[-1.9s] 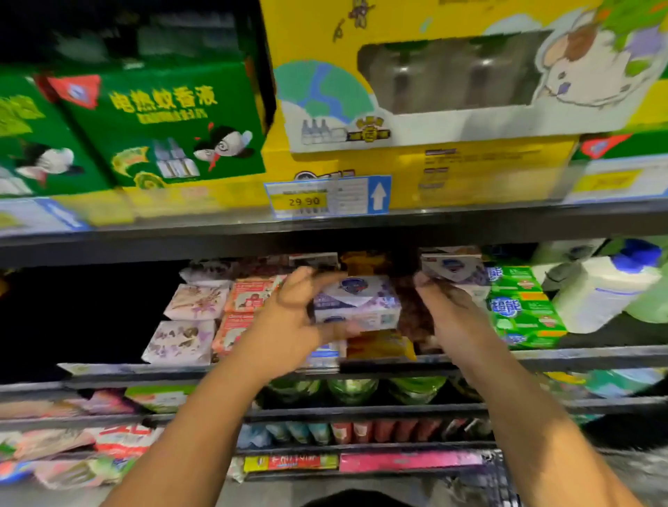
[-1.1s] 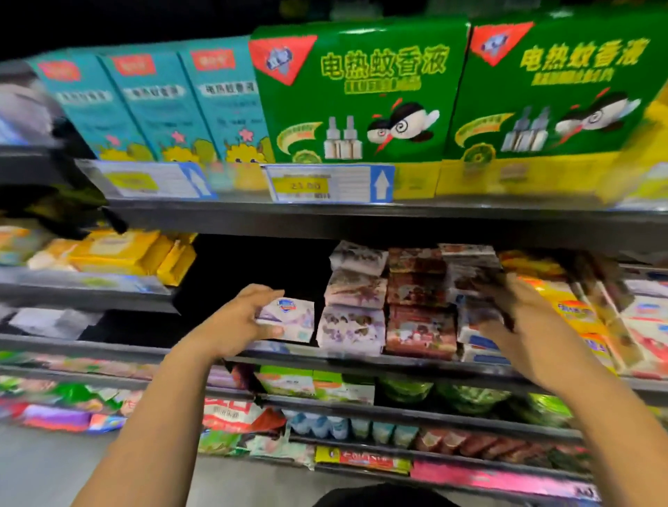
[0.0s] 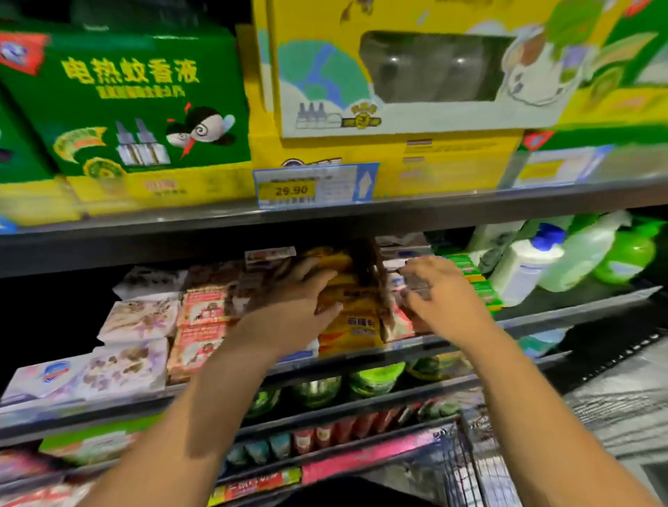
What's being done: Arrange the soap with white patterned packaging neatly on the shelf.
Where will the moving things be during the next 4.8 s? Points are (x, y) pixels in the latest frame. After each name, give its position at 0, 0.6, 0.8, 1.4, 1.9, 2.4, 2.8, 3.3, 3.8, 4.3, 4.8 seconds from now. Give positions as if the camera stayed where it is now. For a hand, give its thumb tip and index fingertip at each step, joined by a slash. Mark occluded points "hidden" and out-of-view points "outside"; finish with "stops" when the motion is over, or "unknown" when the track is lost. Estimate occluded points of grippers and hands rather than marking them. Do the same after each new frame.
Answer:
white and lavender soap box: (407, 278) (412, 284) (413, 293) (445, 321) (453, 336) (453, 359) (471, 356) (448, 359) (459, 345) (429, 337) (270, 315)
left hand: (342, 298)/(337, 266) (397, 331)/(385, 290) (401, 333)/(387, 292) (440, 324)/(421, 291) (457, 358)/(436, 319) (491, 378)/(472, 339) (459, 396)/(442, 354) (436, 339)/(426, 348) (490, 353)/(465, 314) (437, 373)/(426, 293) (294, 346)/(267, 289)
right hand: (407, 298)/(400, 276) (419, 285)/(427, 268) (427, 291)/(437, 258) (472, 321)/(456, 309) (493, 321)/(458, 320) (455, 392)/(448, 349) (498, 381)/(505, 321) (471, 329)/(463, 354) (467, 333)/(449, 326) (444, 307)/(445, 315) (326, 308)/(317, 301)

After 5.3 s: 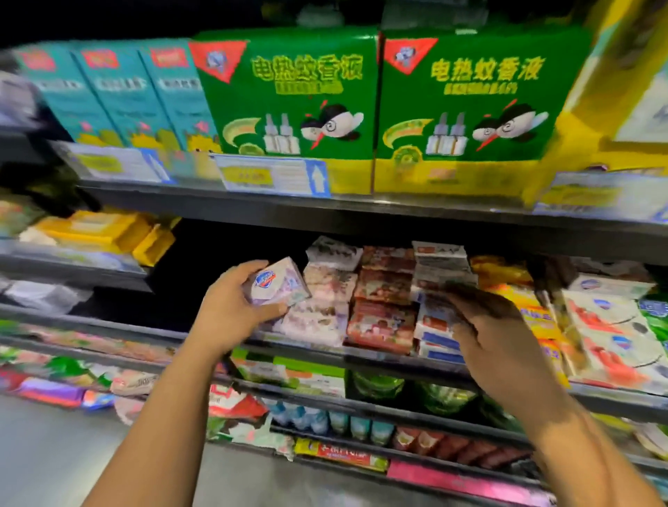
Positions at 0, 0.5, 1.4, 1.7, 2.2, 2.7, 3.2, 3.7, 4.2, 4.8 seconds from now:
white and orange grapefruit soap box: (605, 278) (605, 278) (605, 278) (605, 278) (605, 268) (601, 270) (647, 342) outside outside outside
left hand: (288, 314)/(269, 269) (274, 290)/(281, 272) (341, 285)/(342, 276) (504, 313)/(488, 280) (531, 324)/(493, 277) (531, 325)/(488, 283) (514, 318)/(493, 305) outside/(652, 370) outside (658, 454)/outside
right hand: (452, 318)/(445, 295) (437, 312)/(445, 300) (458, 318)/(456, 284) (586, 330)/(574, 311) (608, 299)/(615, 307) (603, 301)/(634, 300) outside outside outside/(662, 414) outside

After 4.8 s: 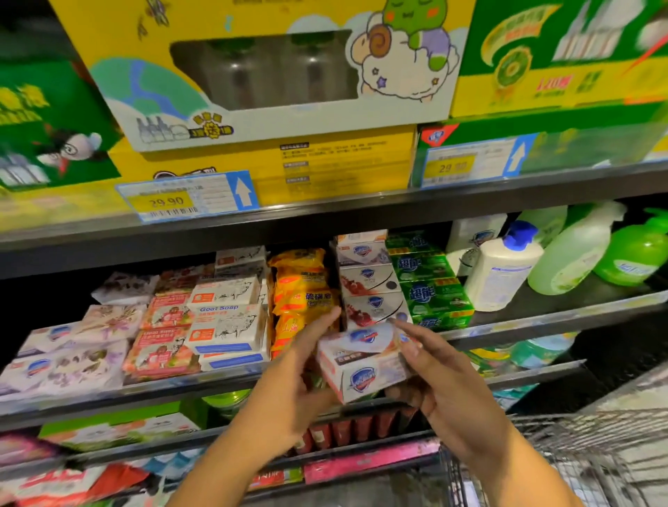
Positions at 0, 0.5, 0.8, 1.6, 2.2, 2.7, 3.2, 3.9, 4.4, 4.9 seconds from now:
white and orange grapefruit soap box: (365, 362) (369, 351) (397, 351) (388, 372) (305, 340) (59, 330) (40, 315) (67, 302) (66, 310) (66, 310)
left hand: (353, 395)/(349, 312) (395, 376)/(369, 326) (386, 375)/(357, 331) (370, 341)/(357, 361) (314, 364)/(304, 310) (65, 363)/(39, 317) (45, 339)/(44, 304) (68, 314)/(87, 305) (58, 339)/(62, 336) (202, 298)/(213, 275)
right hand: (402, 355)/(381, 329) (358, 406)/(364, 353) (419, 393)/(412, 345) (407, 343)/(403, 354) (348, 355)/(324, 315) (136, 343)/(165, 305) (84, 353)/(123, 310) (90, 351)/(120, 306) (84, 351)/(122, 312) (270, 304)/(273, 287)

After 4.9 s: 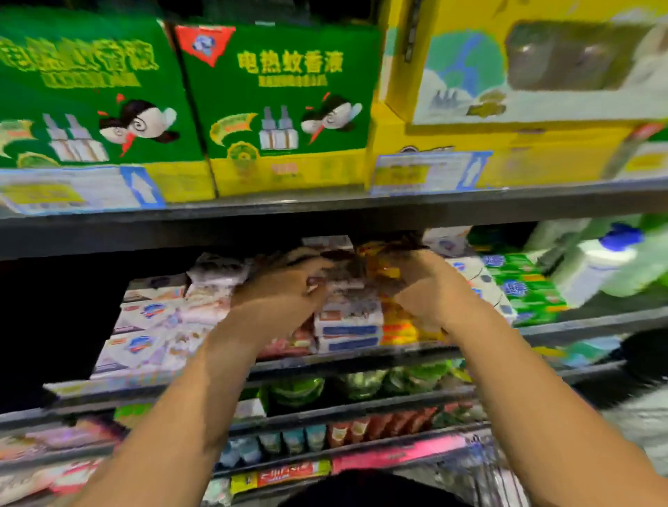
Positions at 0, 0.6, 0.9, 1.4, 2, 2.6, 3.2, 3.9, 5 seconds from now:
white and orange grapefruit soap box: hidden (451, 227) (449, 228) (449, 231) (507, 292) (536, 307) (548, 287) (505, 282) (524, 296)
left hand: (333, 280)/(334, 259) (398, 280)/(365, 278) (399, 280)/(366, 267) (392, 279)/(366, 259) (478, 330)/(481, 273) (504, 344)/(505, 283) (525, 345)/(497, 255) (515, 313)/(518, 274) (495, 282)/(473, 260)
right hand: (387, 290)/(384, 274) (445, 247)/(460, 201) (446, 245)/(456, 211) (448, 245)/(457, 221) (499, 300)/(487, 288) (532, 292)/(500, 307) (534, 293)/(522, 278) (471, 337)/(469, 299) (537, 285)/(529, 271)

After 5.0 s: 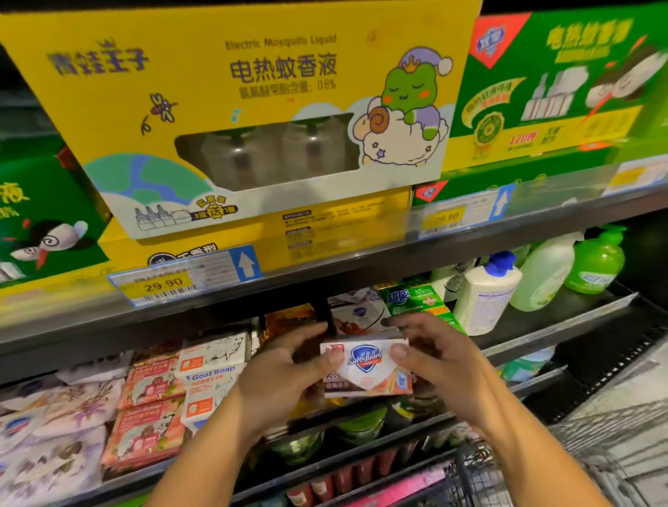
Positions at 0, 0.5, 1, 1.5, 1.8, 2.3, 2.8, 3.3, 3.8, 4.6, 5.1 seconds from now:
white and orange grapefruit soap box: (365, 367) (337, 359) (122, 396) outside (32, 372) (55, 369) (56, 354) (41, 364) (41, 364) hidden hidden
left hand: (345, 350)/(335, 322) (341, 424)/(336, 331) (138, 423)/(117, 371) outside (29, 397)/(13, 367) (43, 361)/(52, 341) (33, 366)/(57, 347) (26, 416)/(37, 410) (132, 386)/(141, 371) (344, 375)/(331, 342) (368, 379)/(342, 336)
right hand: (388, 346)/(386, 328) (363, 379)/(361, 332) (203, 399)/(198, 376) (1, 470)/(58, 392) outside/(61, 401) outside/(56, 388) (16, 455)/(55, 384) (36, 432)/(60, 396) (236, 358)/(250, 340) (397, 372)/(385, 337) (400, 372)/(400, 339)

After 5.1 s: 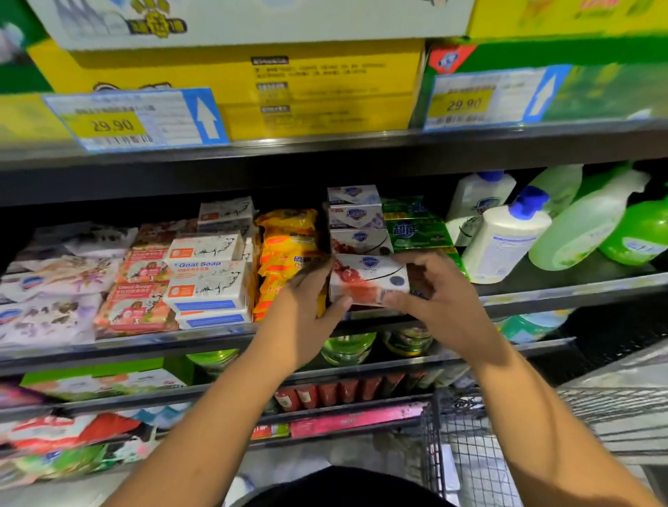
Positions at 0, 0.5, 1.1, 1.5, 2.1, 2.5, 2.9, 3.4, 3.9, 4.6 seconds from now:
white and red pomegranate soap box: (368, 279) (357, 297) (383, 283) (369, 284) (387, 281) (393, 280) (383, 282) (359, 271) (109, 245) outside
left hand: (350, 297)/(332, 252) (338, 289)/(339, 270) (368, 321)/(354, 263) (355, 290)/(345, 261) (372, 313)/(359, 261) (361, 272)/(355, 266) (354, 276)/(348, 254) (363, 306)/(354, 236) (175, 284)/(163, 235) outside
right hand: (384, 295)/(392, 264) (378, 316)/(375, 267) (409, 272)/(395, 267) (377, 322)/(383, 272) (408, 306)/(417, 245) (413, 266)/(407, 261) (405, 281)/(405, 264) (377, 256)/(374, 269) (227, 272)/(248, 289) (115, 273)/(177, 242)

